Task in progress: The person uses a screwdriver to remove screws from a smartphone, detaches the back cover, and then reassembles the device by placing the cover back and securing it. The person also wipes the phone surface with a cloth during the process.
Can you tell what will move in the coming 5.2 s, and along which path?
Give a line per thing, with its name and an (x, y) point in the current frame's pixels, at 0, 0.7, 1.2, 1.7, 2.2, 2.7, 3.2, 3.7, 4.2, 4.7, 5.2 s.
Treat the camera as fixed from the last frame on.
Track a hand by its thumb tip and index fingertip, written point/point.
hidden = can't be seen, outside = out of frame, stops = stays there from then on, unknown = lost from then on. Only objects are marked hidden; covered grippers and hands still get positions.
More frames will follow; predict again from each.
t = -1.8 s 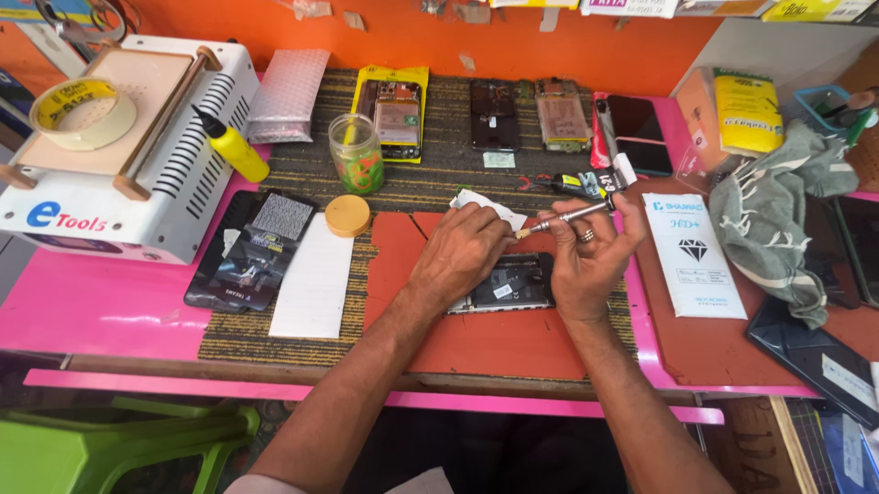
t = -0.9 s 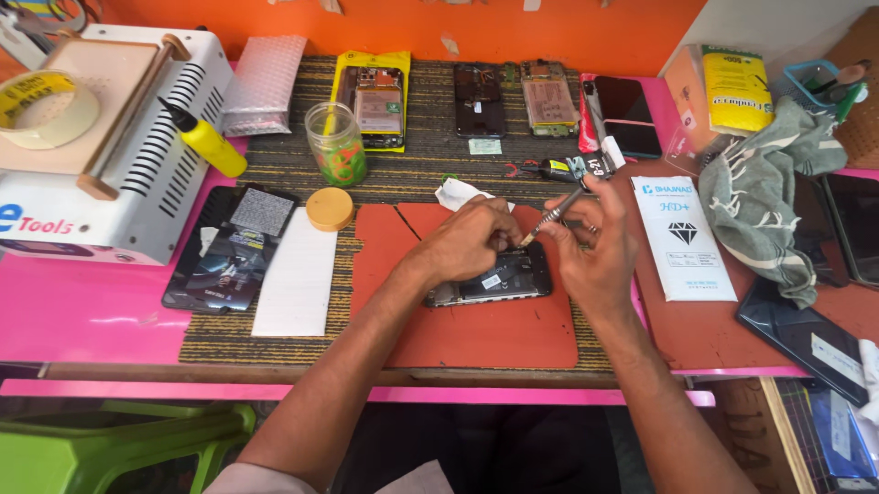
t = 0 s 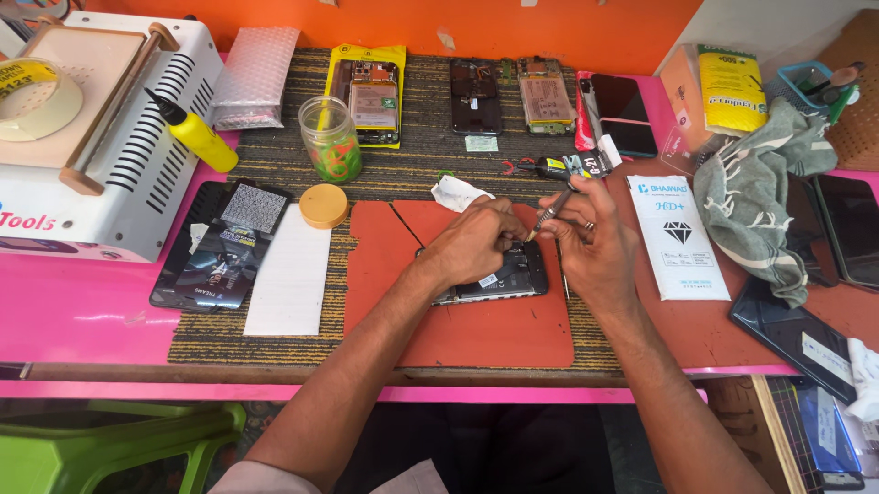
silver precision screwdriver: (552, 210) (553, 206) (554, 205) (546, 204) (548, 201) (550, 202) (553, 206) (585, 208) (593, 222) (583, 229) (572, 232)
left hand: (498, 243)/(522, 238) (473, 187)/(490, 177) (472, 126)/(478, 121) (494, 117)/(493, 115) (500, 138)/(491, 125) (508, 137)/(493, 138) (509, 223)/(495, 215) (531, 255)/(517, 238) (532, 260)/(517, 249) (536, 269)/(519, 252) (507, 267)/(537, 257)
right hand: (549, 218)/(577, 176) (530, 217)/(578, 167) (532, 216)/(571, 170) (542, 214)/(570, 170) (541, 213)/(561, 169) (539, 216)/(571, 169) (547, 217)/(579, 175) (571, 220)/(639, 170) (572, 229)/(648, 190) (564, 241)/(631, 196) (561, 245)/(597, 201)

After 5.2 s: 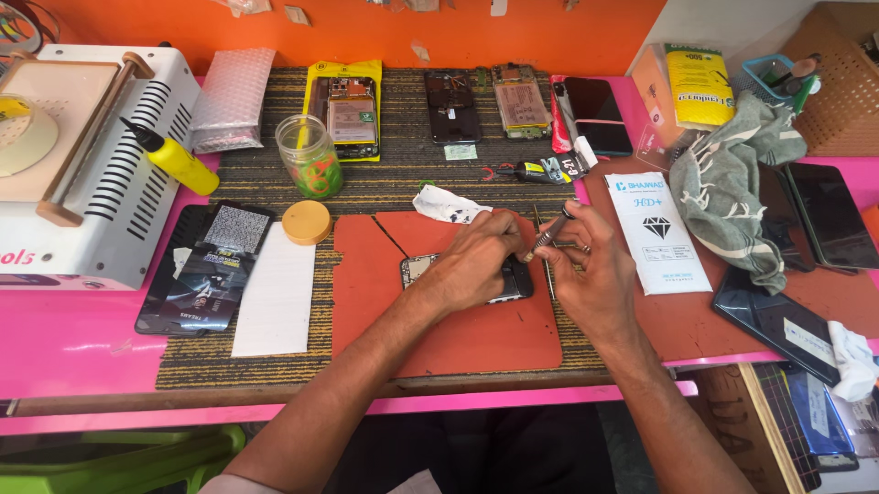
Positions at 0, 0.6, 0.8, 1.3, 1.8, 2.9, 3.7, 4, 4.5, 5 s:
silver precision screwdriver: (549, 233) (551, 243) (547, 229) (548, 225) (543, 226) (554, 229) (551, 230) (551, 230) (541, 231) (521, 224)
left hand: (491, 271)/(520, 260) (496, 266)/(521, 252) (519, 283)/(505, 243) (520, 298)/(505, 251) (520, 299)/(501, 250) (525, 297)/(506, 245) (525, 299)/(505, 246) (525, 300)/(505, 248) (524, 298)/(503, 248) (519, 314)/(491, 247)
right hand: (541, 246)/(571, 202) (532, 254)/(574, 215) (534, 241)/(568, 201) (528, 238)/(571, 194) (525, 236)/(561, 194) (545, 234)/(585, 193) (542, 233)/(581, 192) (544, 234)/(580, 192) (529, 239)/(561, 195) (508, 233)/(525, 188)

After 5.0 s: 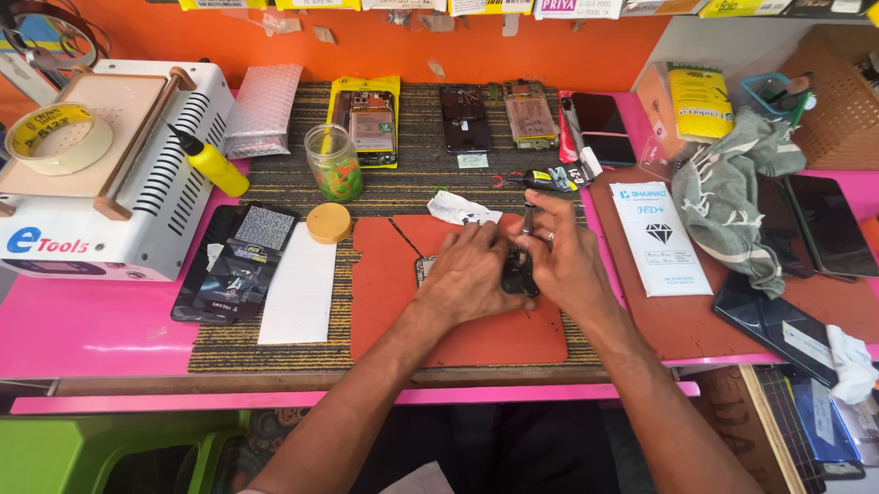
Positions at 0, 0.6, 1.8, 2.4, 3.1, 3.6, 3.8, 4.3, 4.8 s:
silver precision screwdriver: (527, 226) (536, 221) (544, 157) stops
opened black smartphone with exposed battery: (478, 276) (482, 267) (475, 242) stops
left hand: (525, 313)/(500, 249) (500, 291)/(488, 246) (449, 123)/(453, 118) (452, 113)/(448, 100) (474, 167)/(476, 162) (484, 203)/(485, 200) (492, 209)/(499, 207) (495, 189)/(490, 190) (497, 191)/(486, 186)
right hand: (516, 235)/(532, 193) (525, 229)/(548, 186) (544, 153)/(573, 123) (546, 153)/(575, 126) (545, 157)/(585, 118) (537, 157)/(577, 117) (539, 156)/(580, 118) (539, 157)/(579, 117) (542, 156)/(586, 117)

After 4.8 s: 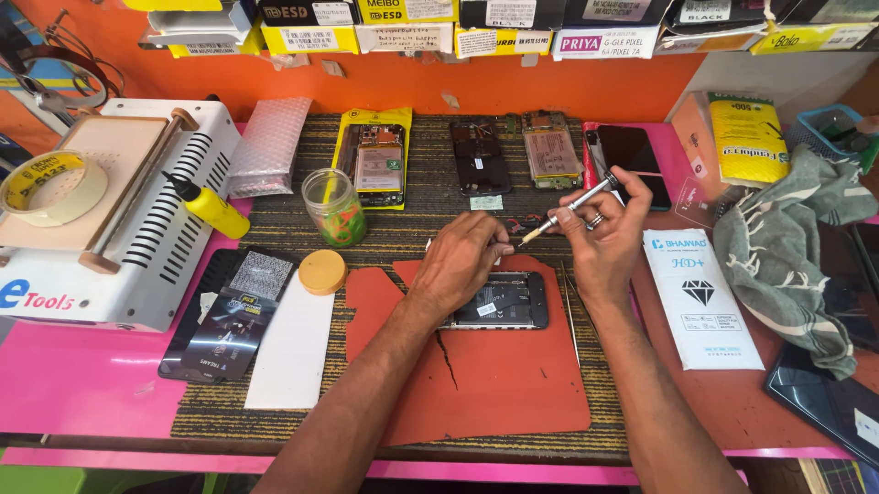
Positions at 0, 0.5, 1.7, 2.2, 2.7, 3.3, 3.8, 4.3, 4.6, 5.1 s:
silver precision screwdriver: (567, 210) (562, 212) (553, 215) (556, 218) (582, 267) (558, 301) (548, 306) (552, 300) (549, 301) (554, 293)
left hand: (510, 249)/(497, 243) (517, 250)/(507, 245) (513, 255)/(506, 252) (519, 260)/(513, 254) (543, 309)/(538, 296) (507, 318)/(532, 319) (471, 245)/(484, 234) (470, 245)/(479, 238) stops
right hand: (562, 210)/(613, 168) (557, 211)/(607, 172) (544, 218)/(592, 174) (546, 222)/(594, 179) (575, 264)/(602, 251) (543, 306)/(564, 285) (535, 318)/(535, 296) (532, 313)/(548, 281) (523, 313)/(536, 276) (541, 294)/(571, 265)

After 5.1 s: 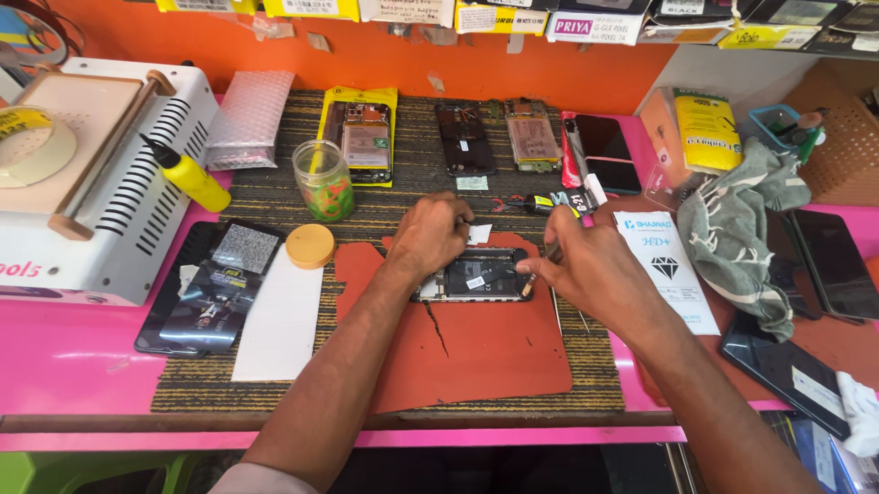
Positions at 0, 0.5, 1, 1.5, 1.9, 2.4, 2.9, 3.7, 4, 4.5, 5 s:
silver precision screwdriver: (541, 268) (533, 276) (548, 274) (553, 269) (570, 247) (563, 263) (555, 278) (557, 274) (553, 276) (552, 273) (575, 228)
left hand: (458, 225)/(465, 218) (481, 244)/(494, 242) (488, 239)/(490, 237) (504, 261)/(502, 251) (511, 280)/(509, 272) (529, 300)/(517, 293) (505, 304)/(523, 297) (487, 236)/(491, 229) (468, 221)/(476, 212) (493, 242)/(498, 243) (519, 260)/(522, 248)
right hand: (529, 269)/(557, 241) (529, 279)/(533, 252) (542, 278)/(564, 253) (544, 268)/(561, 235) (561, 242)/(585, 215) (552, 268)/(570, 237) (553, 282)/(558, 259) (551, 283)/(567, 245) (546, 278)/(559, 233) (552, 276)/(545, 241) (569, 225)/(591, 188)

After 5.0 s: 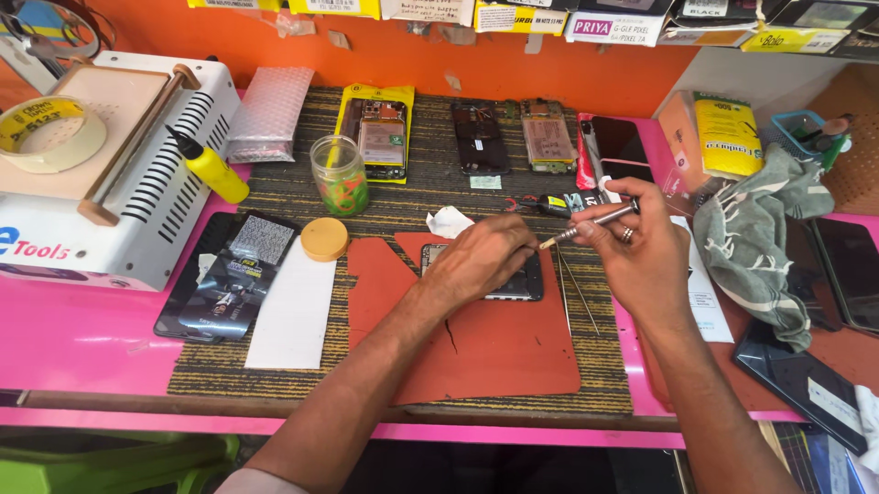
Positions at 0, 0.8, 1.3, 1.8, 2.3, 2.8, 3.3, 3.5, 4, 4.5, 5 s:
silver precision screwdriver: (588, 224) (563, 236) (562, 240) (550, 233) stops
crumpled white wipe with black smudges: (450, 222) (450, 222) (450, 222) (450, 222) (462, 226) (464, 224) (462, 223) (464, 223) (462, 196) (412, 199) (384, 206)
left hand: (530, 255)/(534, 243) (509, 269)/(530, 260) (506, 267)/(528, 260) (481, 238)/(494, 229) (476, 238)/(491, 233) (477, 239)/(490, 235) (479, 241)/(490, 236) (479, 242)/(491, 235) (436, 200)/(443, 194) (441, 207)/(445, 186) (455, 181)/(457, 175)
right hand: (582, 220)/(606, 185) (544, 240)/(568, 217) (549, 244)/(560, 224) (532, 239)/(562, 209) (527, 239)/(555, 206) (529, 239)/(555, 205) (542, 232)/(561, 207) (534, 240)/(550, 213) (541, 237)/(565, 214) (539, 238)/(563, 218) (530, 237)/(563, 215)

